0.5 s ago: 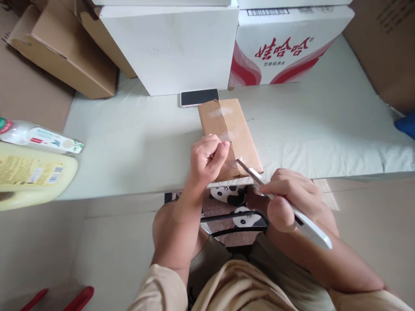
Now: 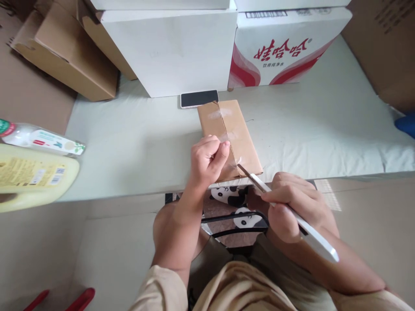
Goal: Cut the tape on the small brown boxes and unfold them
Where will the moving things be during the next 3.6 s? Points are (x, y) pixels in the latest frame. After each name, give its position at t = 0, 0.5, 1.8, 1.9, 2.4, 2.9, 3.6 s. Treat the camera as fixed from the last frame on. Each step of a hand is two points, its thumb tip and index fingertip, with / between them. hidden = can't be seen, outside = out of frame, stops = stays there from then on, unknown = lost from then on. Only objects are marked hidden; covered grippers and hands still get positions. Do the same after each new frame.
white utility knife: (292, 216) hidden (291, 159) (298, 154) (266, 147) (257, 147) hidden
small brown cardboard box: (230, 140) (230, 141) (224, 140) (218, 138) (217, 133) (218, 132) (220, 126)
left hand: (228, 141)/(211, 163) (227, 141)/(211, 163) (215, 139)/(204, 161) (206, 137)/(196, 159) (181, 131)/(176, 151) (177, 142)/(174, 155) (176, 138)/(176, 146)

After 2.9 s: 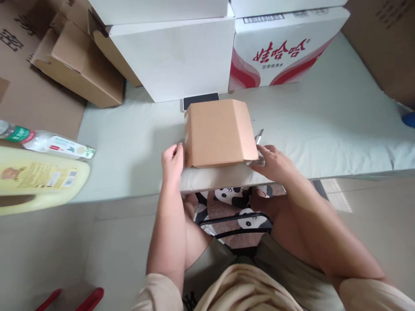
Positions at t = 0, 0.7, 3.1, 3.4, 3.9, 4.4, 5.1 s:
white utility knife: (259, 147) hidden (251, 155) stops
small brown cardboard box: (219, 133) (221, 128) (218, 127) (236, 134) (242, 138) (225, 134) (373, 118)
right hand: (251, 165)/(252, 147) (242, 160)/(247, 145) (276, 127)/(254, 128) (285, 125)/(251, 123) (285, 129)/(266, 128) (259, 142)/(253, 143) (403, 148)/(411, 156)

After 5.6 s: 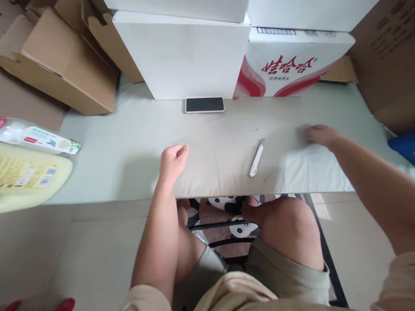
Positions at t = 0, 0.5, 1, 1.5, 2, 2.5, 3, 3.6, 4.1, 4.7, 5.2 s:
small brown cardboard box: (62, 65) (62, 65) (62, 65) (75, 71) (195, 139) (225, 144) (222, 146) (222, 148) (214, 143) (217, 123) (223, 138)
left hand: (188, 146)/(175, 159) (168, 154)/(155, 169) (149, 154)/(134, 174) (145, 154)/(129, 174) (85, 160)/(99, 153) (157, 145)/(185, 141) (181, 142)/(183, 129) (181, 151)/(176, 125) (165, 143)/(174, 132) (184, 136)/(197, 144) (206, 149)/(205, 152)
right hand: (301, 126)/(305, 130) (264, 131)/(269, 130) (133, 122)/(129, 112) (48, 91)/(56, 85) (204, 152)/(195, 148) (253, 153)/(243, 148) (253, 154)/(262, 132) (252, 157)/(250, 139) (261, 148)/(261, 130) (240, 177)/(233, 144) (242, 163)/(236, 154)

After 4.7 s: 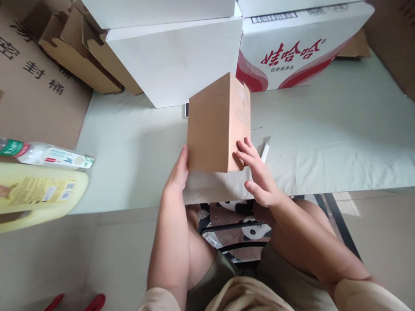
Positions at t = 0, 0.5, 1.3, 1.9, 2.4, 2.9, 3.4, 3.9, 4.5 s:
white utility knife: (265, 152) (263, 155) (261, 157) (309, 150) (243, 171) (249, 176) (282, 192) (281, 189) (280, 194)
small brown cardboard box: (218, 125) (225, 141) (210, 163) (238, 170) stops
left hand: (185, 143)/(199, 149) (208, 154)/(208, 156) (177, 147)/(171, 140) (209, 153)/(206, 143) unknown
right hand: (242, 184)/(233, 150) (244, 169)/(238, 159) (256, 162)/(255, 153) (300, 145)/(280, 134) (227, 172)/(218, 160) (233, 171)/(226, 164) (263, 176)/(246, 176) (257, 172)/(247, 176) (262, 178)/(246, 182)

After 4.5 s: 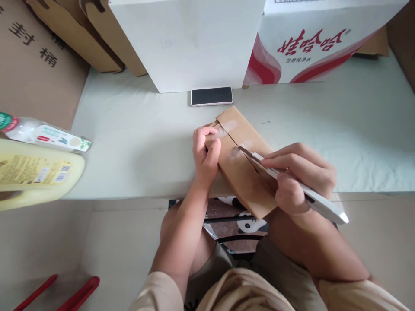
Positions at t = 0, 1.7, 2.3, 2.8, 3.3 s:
white utility knife: (298, 187) (362, 171) (263, 143) stops
small brown cardboard box: (245, 162) (245, 159) (243, 143) (241, 130) (237, 123)
left hand: (217, 140)/(216, 135) (208, 134)/(206, 133) unknown
right hand: (280, 169)/(260, 173) (406, 155)/(340, 142) (258, 160)/(249, 142) (254, 161)/(255, 154) (271, 145)/(267, 146)

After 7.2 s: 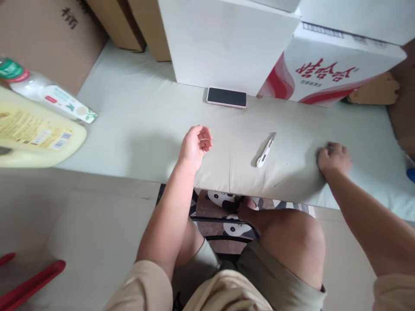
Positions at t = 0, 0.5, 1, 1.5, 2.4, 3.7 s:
left hand: (201, 125)/(206, 132) (179, 126)/(185, 133) (186, 124)/(184, 134) (200, 125)/(193, 136) (219, 131)/(210, 131) (193, 124)/(201, 132)
right hand: (322, 149)/(327, 145) (315, 146)/(314, 147) (261, 152)/(261, 143) (298, 156)/(296, 150) stops

